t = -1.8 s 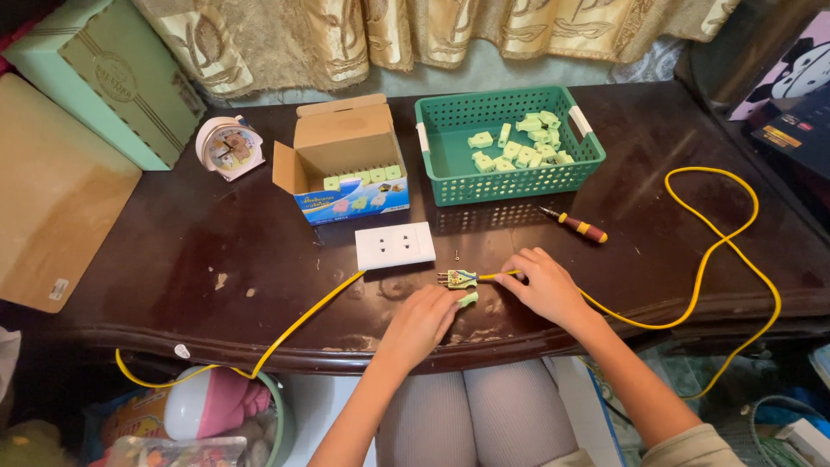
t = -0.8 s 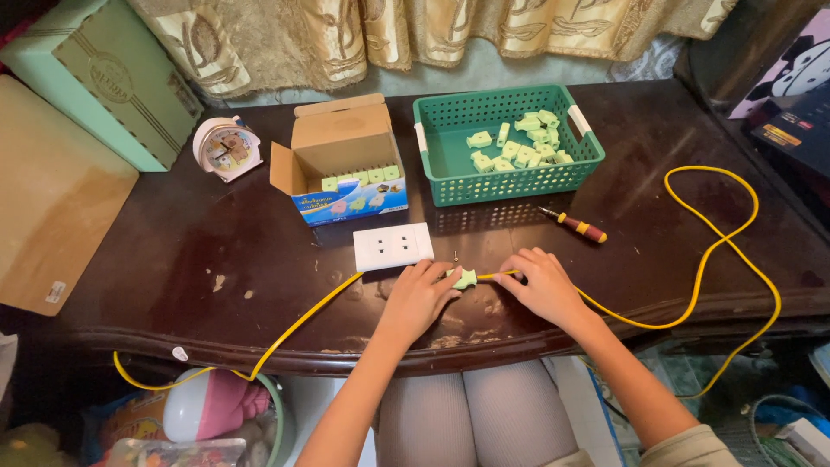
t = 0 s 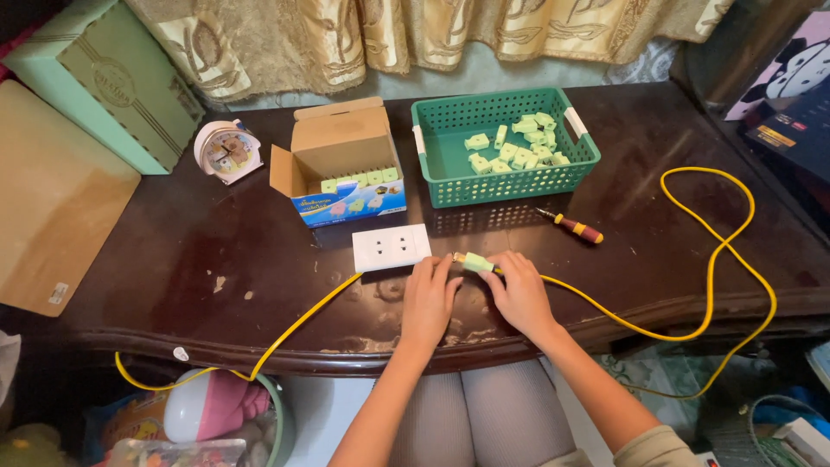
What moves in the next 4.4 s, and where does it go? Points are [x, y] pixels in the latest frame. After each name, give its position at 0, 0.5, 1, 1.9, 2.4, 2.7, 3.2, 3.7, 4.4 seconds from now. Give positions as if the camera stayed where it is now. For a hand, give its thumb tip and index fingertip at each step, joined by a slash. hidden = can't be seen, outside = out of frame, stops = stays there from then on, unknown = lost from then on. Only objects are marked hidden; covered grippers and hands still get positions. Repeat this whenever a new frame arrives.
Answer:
light green plug body with metal prongs: [476, 265] [481, 258] [465, 259] [454, 246] [430, 245] stops
light green plug cover: [477, 261] [483, 256] [466, 256] [454, 244] [432, 245] stops
yellow cable: [655, 335] [662, 340] [653, 328] [641, 319] [623, 320] stops
small metal screw: [457, 255] [457, 255] hidden hidden hidden hidden hidden [438, 253] hidden
left hand: [462, 278]/[450, 258] [460, 277]/[453, 279] [467, 262]/[450, 262] [461, 270]/[452, 245] [440, 255]/[431, 240] [435, 264]/[426, 252] [437, 266]/[427, 254] [432, 262]/[430, 253] [431, 261]/[435, 262]
right hand: [481, 273]/[485, 265] [486, 269]/[492, 262] [473, 270]/[468, 263] [464, 260]/[457, 243] [448, 285]/[435, 252] [455, 261]/[459, 252] [451, 261]/[452, 257] [441, 253]/[442, 252] [437, 275]/[431, 259]

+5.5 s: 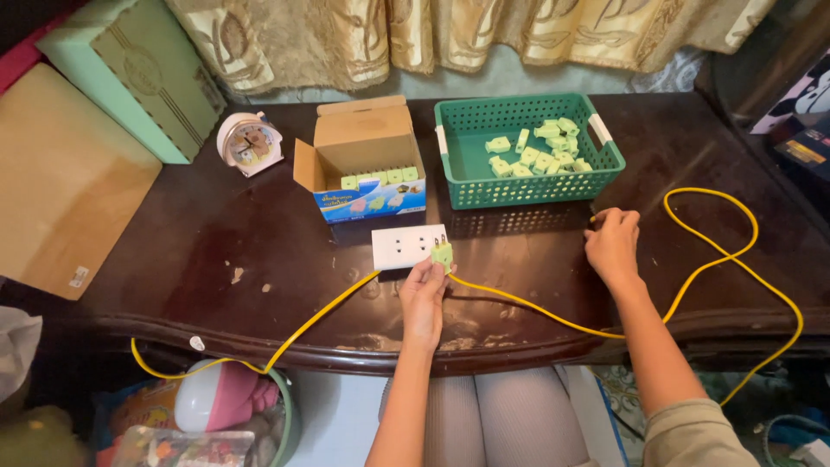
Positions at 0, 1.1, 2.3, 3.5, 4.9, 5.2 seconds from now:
light green plug body with metal prongs: [442, 254] [448, 254] [456, 258] [460, 257] [470, 255] [463, 257]
light green plug cover: [442, 254] [448, 254] [456, 258] [460, 258] [470, 256] [463, 258]
red and yellow screwdriver: [597, 219] [480, 270] [491, 272] [491, 265] [504, 270] [498, 274]
yellow cable: [620, 336] [640, 338] [649, 344] [656, 348] [665, 342] [662, 343]
left hand: [440, 264]/[440, 255] [445, 266]/[445, 255] [456, 270]/[453, 258] [461, 269]/[456, 257] [470, 267]/[467, 256] [463, 269]/[460, 258]
right hand: [587, 232]/[601, 219] [474, 269]/[478, 276] [476, 287]/[491, 268] [468, 265]/[481, 251] [496, 255]/[496, 258] [484, 287]/[497, 269]

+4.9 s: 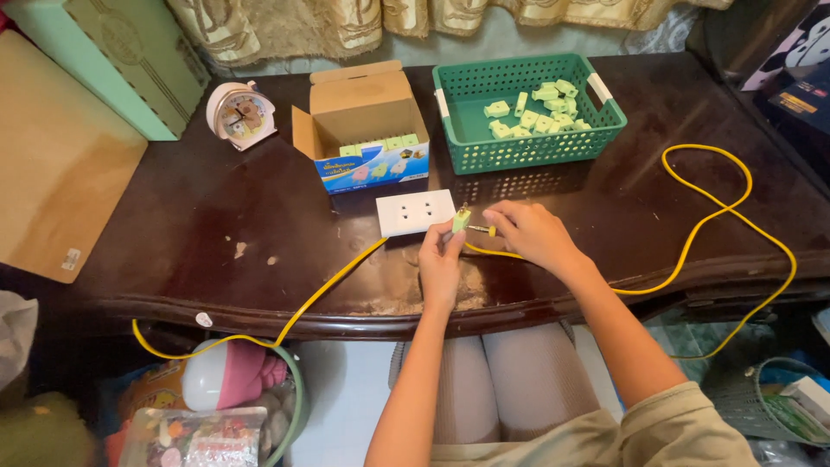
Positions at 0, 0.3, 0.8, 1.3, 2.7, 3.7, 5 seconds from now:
light green plug body with metal prongs: [460, 221] [454, 222] [441, 228] [442, 229] [431, 228] [432, 205] [424, 207]
light green plug cover: [460, 222] [454, 223] [441, 228] [442, 229] [431, 228] [432, 205] [424, 207]
red and yellow screwdriver: [494, 231] [489, 235] [471, 245] [469, 244] [462, 247] [538, 204] [538, 204]
yellow cable: [646, 291] [643, 289] [627, 289] [623, 286] [620, 286] [624, 268] [584, 267]
left hand: [460, 233]/[457, 222] [454, 234]/[450, 224] [441, 239]/[440, 229] [440, 240]/[438, 229] [430, 240]/[425, 228] [439, 215]/[415, 180] [424, 241]/[373, 211]
right hand: [486, 217]/[486, 222] [475, 250]/[487, 233] [463, 234]/[470, 246] [462, 242]/[472, 256] [457, 251]/[464, 256] [451, 212]/[436, 194] [412, 217]/[428, 214]

